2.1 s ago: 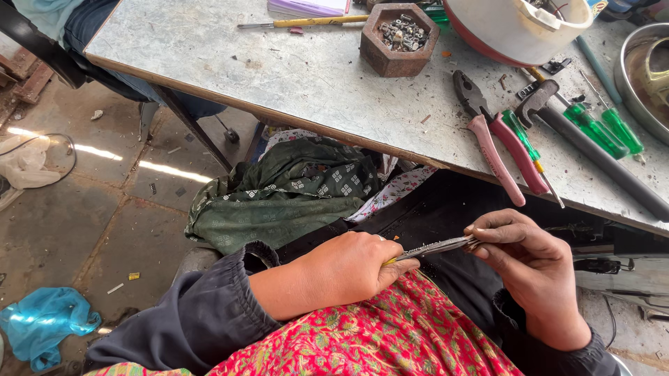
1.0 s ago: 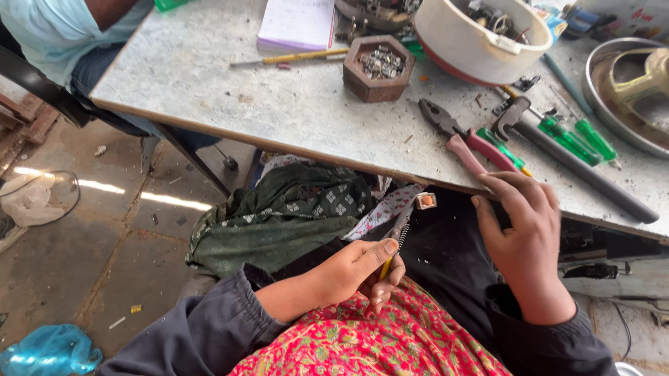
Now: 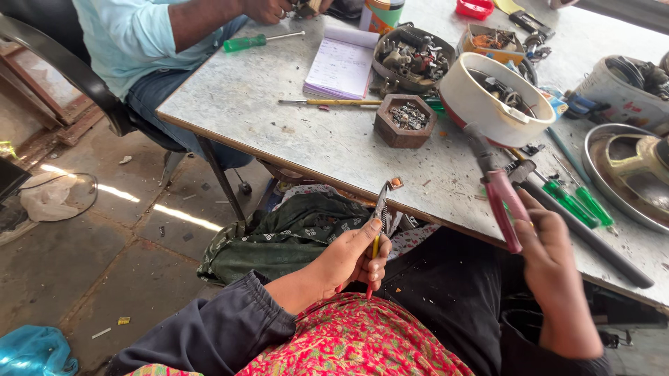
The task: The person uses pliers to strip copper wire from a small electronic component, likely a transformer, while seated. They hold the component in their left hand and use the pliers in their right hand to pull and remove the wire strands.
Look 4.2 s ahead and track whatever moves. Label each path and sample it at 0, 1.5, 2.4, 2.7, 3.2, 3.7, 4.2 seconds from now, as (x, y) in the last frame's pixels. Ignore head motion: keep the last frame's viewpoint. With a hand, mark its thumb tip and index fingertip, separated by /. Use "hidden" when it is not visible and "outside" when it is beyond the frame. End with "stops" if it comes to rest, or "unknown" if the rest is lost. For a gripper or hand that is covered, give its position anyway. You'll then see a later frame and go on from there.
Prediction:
small cutters with red and yellow handles: (379, 216) (385, 225) (383, 223) (382, 225) (385, 225) (383, 222) (364, 220)
large pliers with pink handles: (497, 186) (421, 279) (429, 276) (435, 278) (442, 277) (441, 287) (425, 300)
small copper coil component: (395, 183) (402, 196) (405, 200) (410, 202) (416, 203) (404, 218) (380, 243)
left hand: (375, 218)/(383, 254) (379, 238)/(387, 272) (379, 240)/(377, 266) (377, 240)/(370, 256) (380, 241)/(376, 257) (381, 239)/(387, 230) (384, 242)/(385, 236)
right hand: (520, 220)/(517, 211) (456, 341)/(424, 283) (459, 334)/(428, 282) (454, 335)/(433, 290) (449, 324)/(440, 283) (442, 326)/(437, 294) (432, 334)/(433, 297)

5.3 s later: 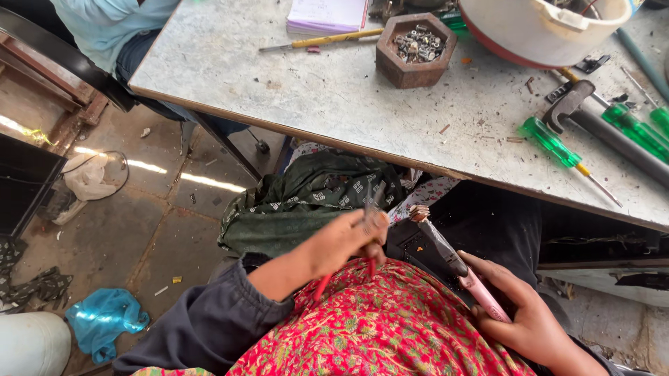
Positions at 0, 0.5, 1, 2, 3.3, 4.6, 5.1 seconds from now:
small cutters with red and yellow handles: (369, 221) (367, 239) (406, 112) (399, 115) stops
large pliers with pink handles: (467, 279) (475, 271) (507, 255) (443, 291) (427, 279) (457, 287) (509, 185)
small copper coil component: (419, 213) (428, 208) (472, 178) hidden hidden hidden hidden
green patterned cloth: (308, 201) (308, 201) (308, 201) (348, 221) (389, 211) (376, 235) (392, 234)
left hand: (378, 222)/(382, 239) (392, 251)/(381, 248) (429, 131)/(414, 85) (355, 222)/(364, 195) (343, 155)/(406, 167) (397, 211)/(392, 216) (386, 165)/(418, 190)
right hand: (481, 316)/(466, 257) (489, 305)/(480, 245) (502, 294)/(506, 239) (451, 326)/(438, 267) (439, 318)/(422, 258) (457, 293)/(471, 250) (503, 224)/(525, 175)

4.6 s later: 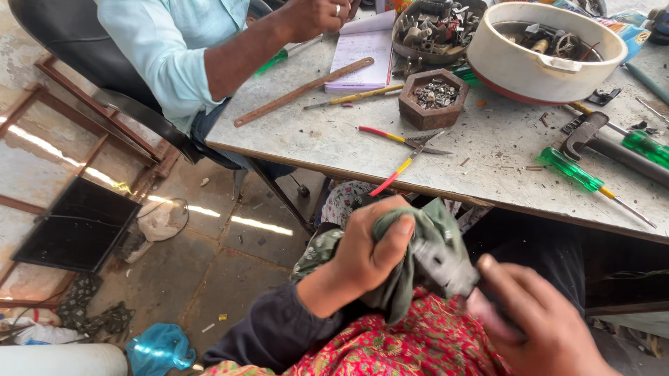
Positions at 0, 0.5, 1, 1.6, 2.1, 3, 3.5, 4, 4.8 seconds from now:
large pliers with pink handles: (475, 296) (515, 198) (512, 161) stops
small copper coil component: hidden hidden hidden (447, 225) (463, 231) (556, 207) (491, 215) (440, 234) (439, 231)
green patterned cloth: (402, 256) (420, 259) (422, 247) (429, 254) (422, 254) (370, 247) (356, 252) (318, 241) (318, 241)
left hand: (406, 220)/(406, 228) (402, 188)/(437, 211) (405, 189)/(434, 205) (412, 203)/(450, 217) (409, 204)/(442, 195) (386, 216)/(377, 199) (391, 258)/(373, 221) (432, 248)/(435, 211) (432, 254)/(435, 216)
right hand: (482, 308)/(488, 263) (521, 238)/(534, 190) (456, 276)/(445, 251) (458, 241)/(462, 210) (463, 251)/(475, 220) (559, 218)/(561, 193) (496, 228)/(494, 203) (450, 250)/(451, 228) (453, 246)/(454, 227)

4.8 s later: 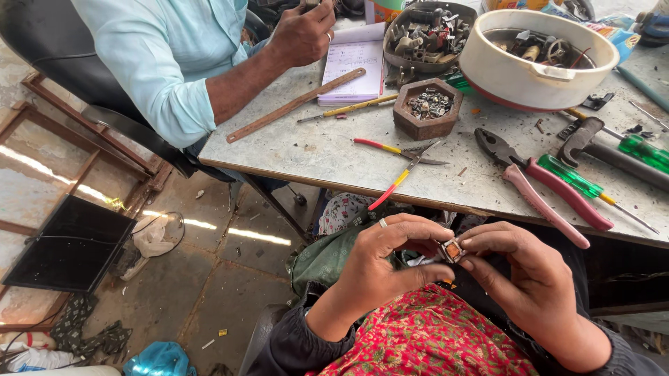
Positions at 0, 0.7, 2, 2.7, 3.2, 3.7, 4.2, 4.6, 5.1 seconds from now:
small copper coil component: (452, 251) (452, 256) (450, 245) (449, 246) (447, 246) (447, 246) (447, 246) (446, 243) (471, 206)
left hand: (446, 276)/(446, 237) (452, 274)/(443, 243) (447, 263)/(441, 230) (445, 262)/(440, 233) (443, 260)/(439, 230) (443, 260)/(441, 232) (442, 259)/(438, 233) (441, 254)/(437, 226) (442, 249)/(441, 227)
right hand: (467, 264)/(467, 245) (462, 264)/(464, 249) (460, 260)/(455, 221) (460, 260)/(453, 227) (461, 261)/(455, 225) (461, 261)/(455, 226) (457, 262)/(455, 228) (454, 266)/(451, 228) (465, 216)/(465, 197)

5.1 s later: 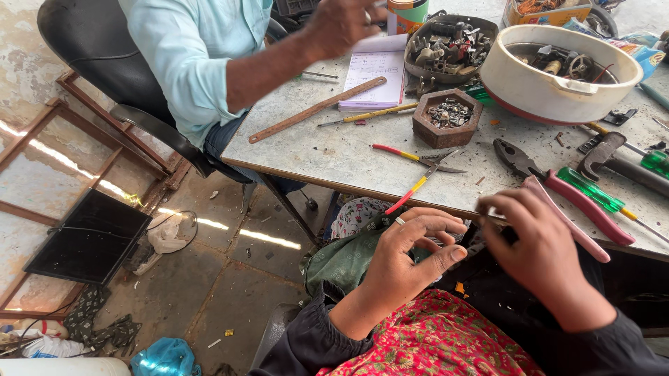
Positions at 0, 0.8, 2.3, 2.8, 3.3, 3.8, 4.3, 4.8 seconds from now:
small copper coil component: (491, 212) hidden (502, 161) (502, 161) hidden hidden hidden hidden
black transformer with brass brackets: (338, 30) (338, 30) (338, 30) (364, 84) (382, 93) (375, 130) (401, 252) (398, 293)
left hand: (463, 252)/(462, 230) (309, 133)/(329, 115) (351, 64)/(355, 64) (367, 108)/(383, 63) (373, 92)/(397, 59) (364, 125)/(363, 102) (369, 245)/(389, 239) (345, 256)/(397, 261)
right hand: (484, 222)/(485, 203) (500, 194)/(495, 177) (488, 197)/(488, 170) (499, 185)/(504, 148) (501, 193)/(497, 170) (568, 158)/(582, 139) (424, 299)/(423, 224) (400, 328)/(392, 281)

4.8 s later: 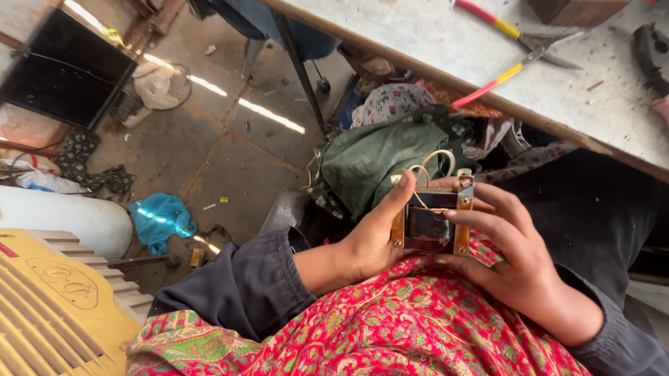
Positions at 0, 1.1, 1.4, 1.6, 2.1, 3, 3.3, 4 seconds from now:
small cutters with red and yellow handles: (531, 50) (531, 50) (531, 50) (531, 50) (531, 50) (531, 50) (531, 50) (548, 116)
black transformer with brass brackets: (432, 217) (464, 236) (499, 238) (521, 241) (539, 244) (530, 252) (528, 255) (512, 252)
left hand: (398, 172)/(456, 186) (460, 211)/(473, 235) (491, 205)/(505, 245) (508, 206)/(518, 236) (529, 210)/(533, 249) (502, 200)/(536, 244) (517, 197)/(546, 251) (496, 190)/(531, 241)
right hand: (443, 260)/(453, 211) (459, 264)/(473, 238) (490, 275)/(506, 267) (520, 271)/(542, 242) (525, 266)/(546, 243) (562, 260)/(578, 241) (653, 246)/outside (568, 207)/(564, 172)

